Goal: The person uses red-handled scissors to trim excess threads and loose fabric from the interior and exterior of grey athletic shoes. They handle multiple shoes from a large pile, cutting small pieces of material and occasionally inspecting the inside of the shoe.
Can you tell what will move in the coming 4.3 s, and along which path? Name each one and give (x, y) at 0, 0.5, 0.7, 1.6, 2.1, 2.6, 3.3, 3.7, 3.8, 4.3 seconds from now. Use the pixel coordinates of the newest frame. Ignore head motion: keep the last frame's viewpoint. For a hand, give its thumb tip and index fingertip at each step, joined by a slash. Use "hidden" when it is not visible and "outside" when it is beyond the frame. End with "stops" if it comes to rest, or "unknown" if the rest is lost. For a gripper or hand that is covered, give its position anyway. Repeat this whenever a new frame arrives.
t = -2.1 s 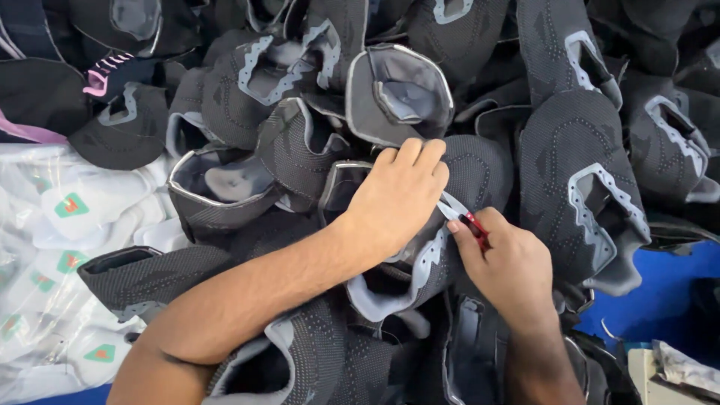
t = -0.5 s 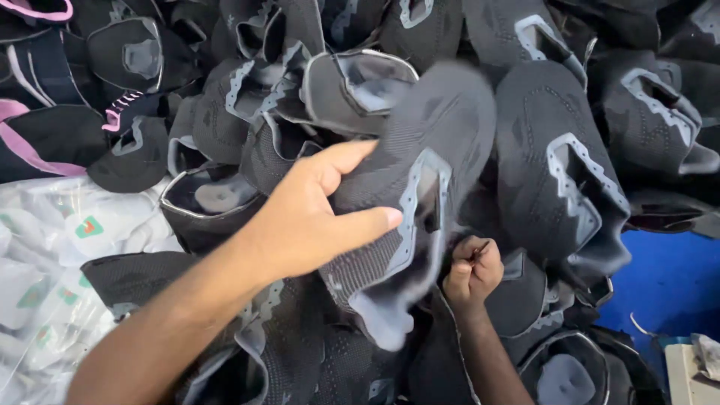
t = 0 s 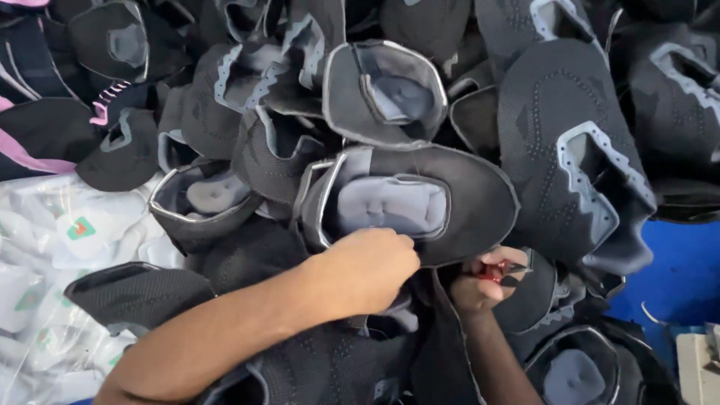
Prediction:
red-handled thread snips: (498, 272) (450, 225) (446, 230) (436, 229) (453, 212) (444, 218) (485, 234) (517, 250) (550, 249) (494, 185)
grey knit shoe upper with labelled tongue: (416, 205) (398, 190) (401, 195) (411, 198) (406, 196) (404, 193) (382, 199) (409, 203) (452, 196) (410, 172)
grey shoe upper with lining showing: (384, 93) (384, 93) (384, 93) (384, 93) (334, 55) (320, 68) stops
left hand: (394, 294)/(392, 283) (384, 218)/(414, 182) (378, 221)/(413, 179) (390, 204)/(397, 182) (412, 203)/(439, 157) (429, 215)/(447, 175) (294, 165)/(268, 143) (339, 194)/(352, 146) (348, 217)/(357, 152) (342, 181)/(375, 155)
right hand: (490, 297)/(491, 257) (444, 227)/(451, 227) (435, 233)/(446, 234) (428, 235)/(444, 244) (449, 224)/(449, 230) (433, 224)/(444, 231) (467, 238)/(468, 240) (497, 240)/(495, 243) (513, 242)/(524, 238) (469, 174)/(468, 169)

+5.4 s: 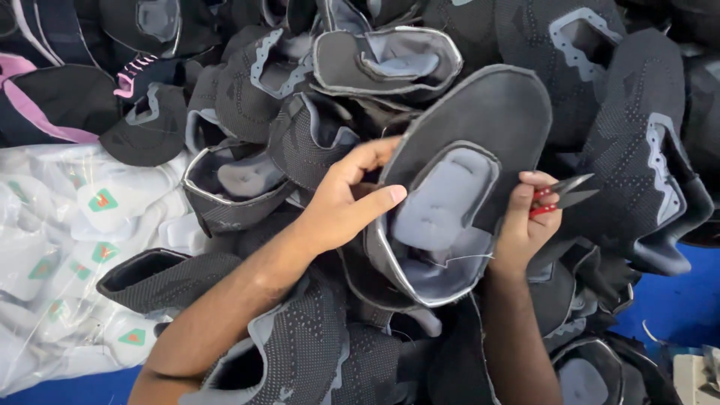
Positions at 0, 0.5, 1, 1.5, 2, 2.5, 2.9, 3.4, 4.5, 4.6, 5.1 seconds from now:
red-handled thread snips: (556, 197) (535, 201) (448, 207) (431, 218) (432, 222) (439, 214) (433, 218) (433, 219) (432, 226) stops
grey knit shoe upper with labelled tongue: (459, 186) (444, 188) (426, 137) (423, 147) (435, 150) (415, 144) (416, 147) (420, 145) (422, 147) (426, 146) (420, 144)
left hand: (400, 191)/(405, 136) (416, 199)/(429, 182) (395, 175)/(400, 158) (391, 172)/(396, 155) (400, 179)/(407, 157) (384, 164)/(392, 149) (384, 167)/(395, 155) (390, 171)/(398, 157) stops
right hand: (526, 185)/(525, 181) (512, 189)/(508, 184) (443, 214)/(443, 214) (417, 222)/(438, 219) (414, 225)/(439, 227) (426, 218)/(443, 225) (415, 222)/(441, 232) (416, 224)/(440, 233) (413, 232)/(440, 238) stops

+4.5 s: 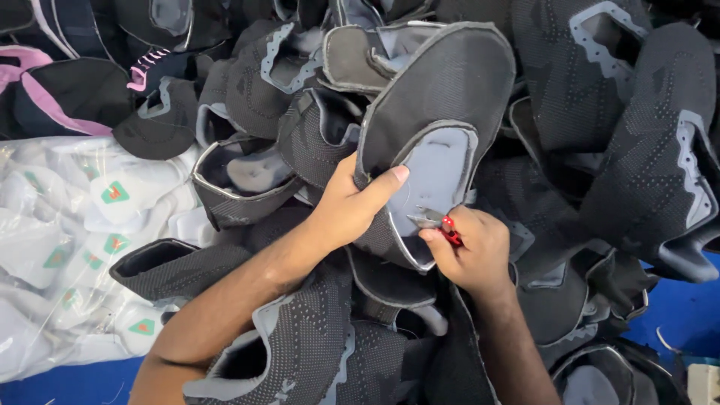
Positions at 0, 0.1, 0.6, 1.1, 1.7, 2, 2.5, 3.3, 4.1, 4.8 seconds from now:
red-handled thread snips: (441, 225) (445, 226) (440, 224) (478, 212) (440, 224) (523, 209) (513, 209) (501, 209) (473, 205) (512, 201)
grey knit shoe upper with labelled tongue: (433, 144) (437, 144) (431, 142) (424, 147) (430, 141) (439, 148) (469, 231) (408, 156) (415, 172) (421, 182)
left hand: (400, 173)/(414, 157) (401, 173)/(415, 159) (400, 173)/(410, 156) (395, 170)/(405, 154) (402, 177)/(407, 150) (405, 184)/(413, 158) (401, 235)/(413, 222) (311, 147)/(379, 146) (359, 188)/(403, 176) (366, 191)/(409, 159)
right hand: (422, 231)/(449, 237) (425, 227)/(449, 236) (422, 229)/(453, 237) (469, 221)/(474, 228) (421, 230)/(443, 231) (519, 223)/(501, 210) (543, 203)/(505, 189) (465, 215)/(469, 203) (448, 196)/(439, 183) (502, 201)/(519, 196)

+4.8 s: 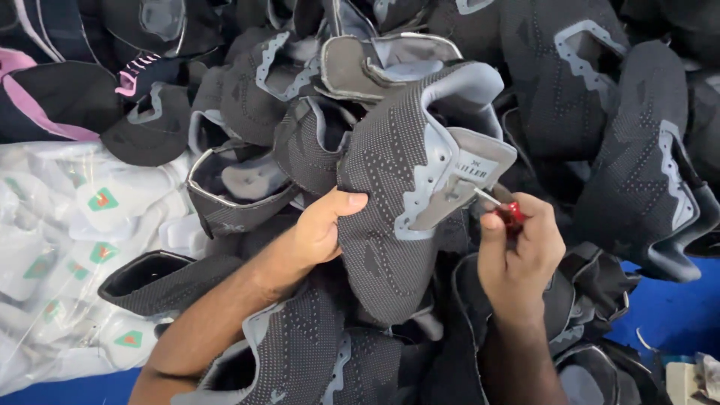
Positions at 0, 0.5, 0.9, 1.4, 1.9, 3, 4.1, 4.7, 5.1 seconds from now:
red-handled thread snips: (502, 207) (495, 202) (478, 225) (482, 216) (491, 218) (543, 261) (487, 234) (557, 257) (455, 213)
grey knit shoe upper with labelled tongue: (414, 189) (414, 191) (416, 190) (421, 196) (421, 200) (423, 202) (436, 217) (417, 204) (404, 175)
left hand: (361, 198)/(402, 167) (366, 203)/(403, 168) (367, 201)/(406, 168) (373, 212)/(407, 182) (375, 213)/(408, 183) (374, 209)/(409, 179) (392, 240)/(421, 221) (360, 209)/(406, 179) (352, 197)/(383, 163)
right hand: (493, 207)/(508, 202) (485, 215)/(489, 214) (464, 228)/(485, 219) (473, 227)/(502, 202) (486, 233)/(517, 205) (494, 267)/(527, 219) (468, 210)/(466, 209) (541, 249)/(540, 219) (447, 213)/(455, 210)

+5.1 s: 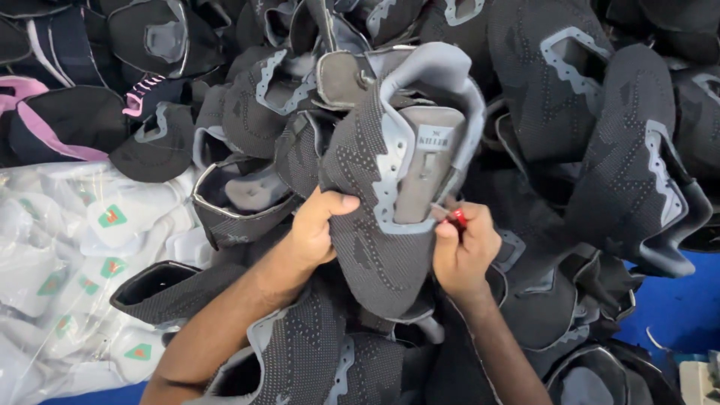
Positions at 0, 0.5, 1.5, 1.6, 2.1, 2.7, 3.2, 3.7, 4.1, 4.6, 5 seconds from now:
red-handled thread snips: (452, 215) (487, 208) (464, 210) (464, 210) (465, 215) (466, 215) (462, 213) stops
grey knit shoe upper with labelled tongue: (401, 180) (411, 182) (401, 185) (401, 185) (410, 194) (405, 189) stops
left hand: (350, 202)/(380, 169) (361, 214)/(383, 179) (351, 209)/(378, 171) (351, 209)/(380, 172) (357, 210)/(386, 179) stops
right hand: (445, 215)/(453, 213) (480, 216)/(474, 218) (452, 211)/(470, 207) (451, 212)/(468, 208) (449, 219)/(462, 225) (452, 216)/(466, 219) (450, 217)/(461, 225) (450, 216)/(458, 223) stops

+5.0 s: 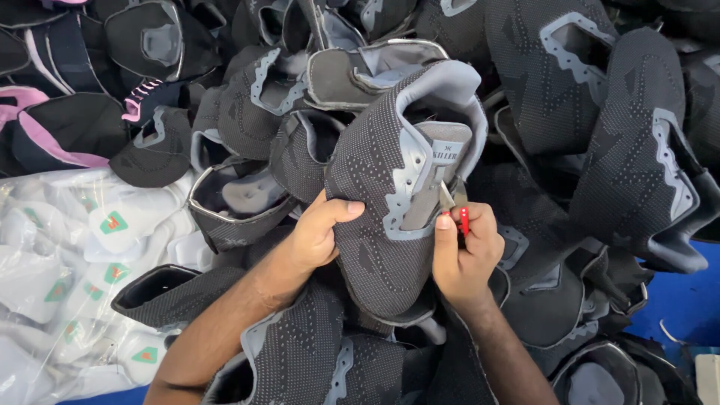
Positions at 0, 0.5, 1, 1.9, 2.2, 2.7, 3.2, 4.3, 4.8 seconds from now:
red-handled thread snips: (457, 208) (457, 211) (458, 208) (456, 211) (463, 207) (457, 206) (458, 208) (454, 211) (518, 210)
left hand: (355, 207)/(381, 170) (354, 207)/(379, 169) (354, 208)/(380, 172) (355, 208)/(380, 171) (360, 209)/(386, 177) (353, 203)/(379, 170) (358, 206)/(384, 177) (362, 214)/(389, 186) (354, 204)/(381, 171)
right hand: (446, 214)/(451, 218) (445, 215)/(452, 220) (446, 215)/(452, 220) (445, 215)/(452, 221) (450, 215)/(455, 220) (456, 216)/(447, 228) (446, 212)/(459, 213) (450, 220)/(446, 230) (497, 206)/(487, 222)

